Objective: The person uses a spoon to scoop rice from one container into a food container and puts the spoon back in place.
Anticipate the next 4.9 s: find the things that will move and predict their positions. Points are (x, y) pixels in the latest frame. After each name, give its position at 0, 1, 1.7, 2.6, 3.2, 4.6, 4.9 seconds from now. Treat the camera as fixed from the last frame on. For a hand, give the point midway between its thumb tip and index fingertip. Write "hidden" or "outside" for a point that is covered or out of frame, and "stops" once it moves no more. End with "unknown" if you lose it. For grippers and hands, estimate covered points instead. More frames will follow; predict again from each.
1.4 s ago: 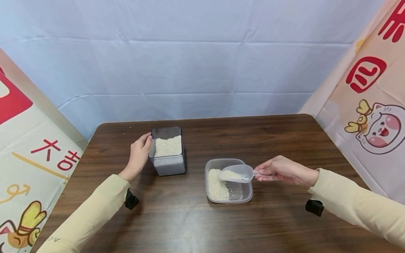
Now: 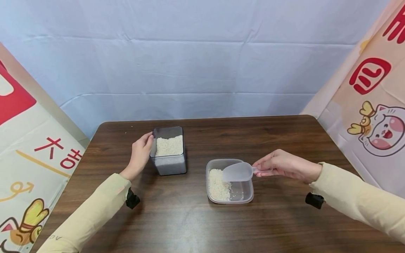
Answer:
translucent plastic scoop: (242, 171) (235, 163) (228, 155) (218, 146) (210, 145) (188, 142) (186, 141)
right hand: (260, 168) (255, 159) (250, 153) (240, 148) (233, 146) (210, 144) (206, 144)

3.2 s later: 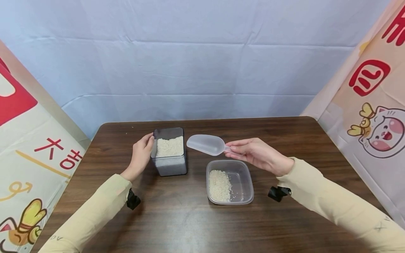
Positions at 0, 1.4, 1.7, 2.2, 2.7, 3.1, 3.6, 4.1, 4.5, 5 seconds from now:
translucent plastic scoop: (211, 145) (189, 143) (187, 142) (182, 143) (178, 143) (175, 145) (174, 146) (174, 147) stops
right hand: (233, 147) (211, 145) (207, 145) (201, 146) (197, 146) (194, 147) (191, 149) (190, 151) stops

